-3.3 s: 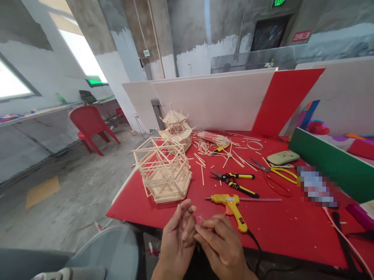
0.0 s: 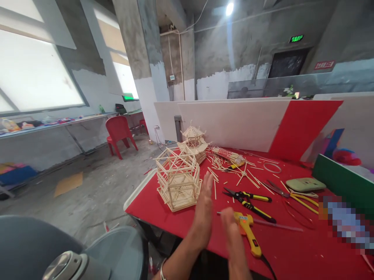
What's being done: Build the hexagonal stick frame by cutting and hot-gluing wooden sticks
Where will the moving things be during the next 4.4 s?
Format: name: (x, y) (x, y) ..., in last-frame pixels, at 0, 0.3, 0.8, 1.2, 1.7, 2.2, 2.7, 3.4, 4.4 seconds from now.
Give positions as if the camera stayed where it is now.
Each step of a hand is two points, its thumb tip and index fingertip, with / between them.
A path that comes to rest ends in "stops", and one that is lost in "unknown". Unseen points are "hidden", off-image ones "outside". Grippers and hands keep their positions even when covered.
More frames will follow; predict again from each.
thin wooden stick: hidden hidden hidden hidden hidden (211, 154) (187, 155) (185, 157) (183, 158)
left hand: (210, 201)/(216, 179) (228, 237)/(254, 223) (223, 196)/(223, 196) (223, 196)/(222, 196) (220, 194)/(221, 199) (193, 195)/(193, 193) (186, 186)/(181, 176) (183, 176)/(182, 168) (178, 173)/(180, 163)

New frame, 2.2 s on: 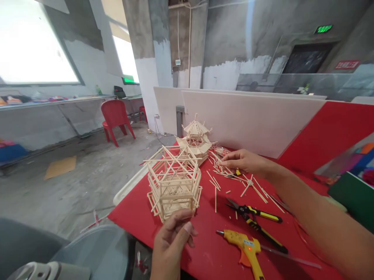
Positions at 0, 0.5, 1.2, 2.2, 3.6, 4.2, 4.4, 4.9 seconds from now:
thin wooden stick: (219, 161) (189, 164) (185, 164) stops
left hand: (192, 222)/(192, 213) (183, 209)/(177, 189) (180, 192)/(179, 177) (174, 186)/(177, 169) (171, 185)/(181, 168) (170, 187)/(179, 169) (169, 188)/(176, 170) (167, 188)/(174, 170)
right hand: (220, 165)/(220, 168) (199, 176)/(199, 171) (194, 170)/(195, 170) (191, 165)/(187, 169) (199, 166)/(187, 165) (202, 165)/(192, 164) (201, 166)/(192, 166) (192, 169)/(189, 170)

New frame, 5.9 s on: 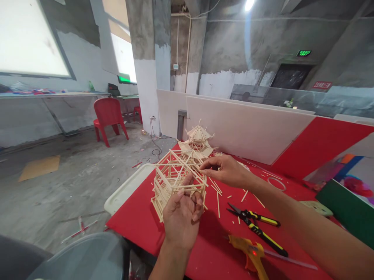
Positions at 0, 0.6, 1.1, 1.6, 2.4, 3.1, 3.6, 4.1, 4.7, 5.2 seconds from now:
black and yellow cutters: (251, 219) (251, 219) (251, 219) (251, 219) (251, 219) (251, 219) (251, 219) (251, 219) (262, 221) (260, 218)
thin wooden stick: (195, 171) (195, 170) (194, 169) (193, 169) (204, 231) (229, 252) (242, 257) (244, 242) (237, 237) (238, 237)
left hand: (185, 190)/(193, 173) (185, 190)/(193, 174) (185, 190)/(191, 174) (188, 195)/(188, 185) (198, 232)/(199, 220) (229, 250)/(221, 248) (246, 249)/(228, 234) (251, 239)/(237, 228) (242, 229)/(233, 221) (245, 227)/(238, 223)
right hand: (203, 172)/(200, 174) (203, 172)/(200, 174) (198, 168)/(197, 170) (199, 169)/(196, 170) (216, 219)/(211, 219) (227, 240)/(222, 242) (241, 242)/(232, 241) (279, 241)/(271, 231) (272, 238)/(259, 213) (270, 223)/(256, 208)

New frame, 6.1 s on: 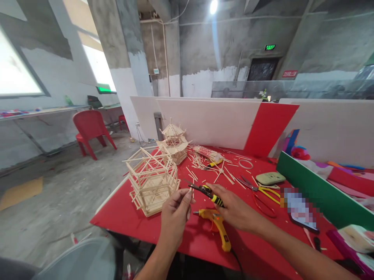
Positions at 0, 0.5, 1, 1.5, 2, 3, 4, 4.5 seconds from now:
black and yellow cutters: (212, 195) (207, 203) (212, 199) (215, 200) (229, 188) (226, 196) stops
thin wooden stick: (190, 196) (190, 200) (198, 194) (198, 203) (200, 206) (165, 188) (155, 164) (155, 163)
left hand: (193, 192)/(192, 193) (192, 200)/(194, 208) (199, 196)/(203, 207) (206, 200)/(206, 205) (204, 193)/(206, 197) (154, 195)/(159, 192) (144, 177)/(155, 168) (144, 175)/(158, 165)
right hand: (217, 207)/(205, 186) (213, 214)/(203, 200) (213, 213)/(209, 202) (218, 214)/(209, 194) (233, 200)/(229, 196) (169, 194)/(175, 208) (171, 202)/(177, 217) (172, 197)/(177, 211)

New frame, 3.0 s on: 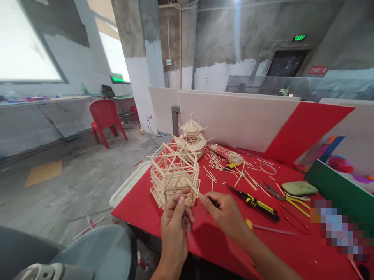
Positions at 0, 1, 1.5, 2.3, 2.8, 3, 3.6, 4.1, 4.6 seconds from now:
thin wooden stick: (195, 188) (184, 161) stops
left hand: (186, 196)/(188, 192) (175, 176)/(183, 165) (173, 172)/(186, 162) (174, 172)/(185, 160) (174, 173)/(184, 159) (173, 173)/(184, 159) (173, 175)/(183, 161) (175, 174)/(185, 161) (176, 174)/(186, 161)
right hand: (201, 197)/(205, 212) (201, 204)/(206, 221) (202, 199)/(206, 214) (197, 203)/(204, 219) (195, 210)/(204, 225) (194, 213)/(205, 228) (193, 222)/(203, 236) (191, 224)/(200, 240) (191, 230)/(198, 244)

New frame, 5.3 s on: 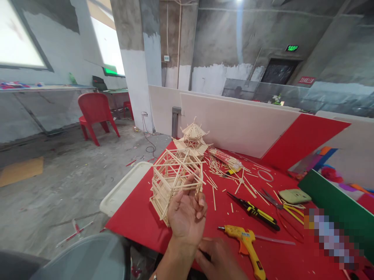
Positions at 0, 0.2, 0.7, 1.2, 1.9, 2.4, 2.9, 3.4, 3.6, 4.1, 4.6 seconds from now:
hexagonal wooden stick frame: (176, 184) (176, 184) (179, 180) (180, 181) (175, 186) (170, 188) stops
yellow hot glue gun: (245, 239) (245, 239) (245, 239) (246, 238) (236, 169) (190, 157) (184, 160) (180, 162) (181, 162) (188, 159) (200, 168)
right hand: (193, 250)/(198, 266) (193, 250)/(199, 266) (233, 209)/(234, 221) (246, 252)/(251, 246) (230, 186)/(239, 178) (208, 164)/(207, 152) (204, 163)/(199, 151) (203, 164)/(197, 152) (203, 163)/(197, 152) (210, 164)/(207, 151) (224, 171)/(218, 158)

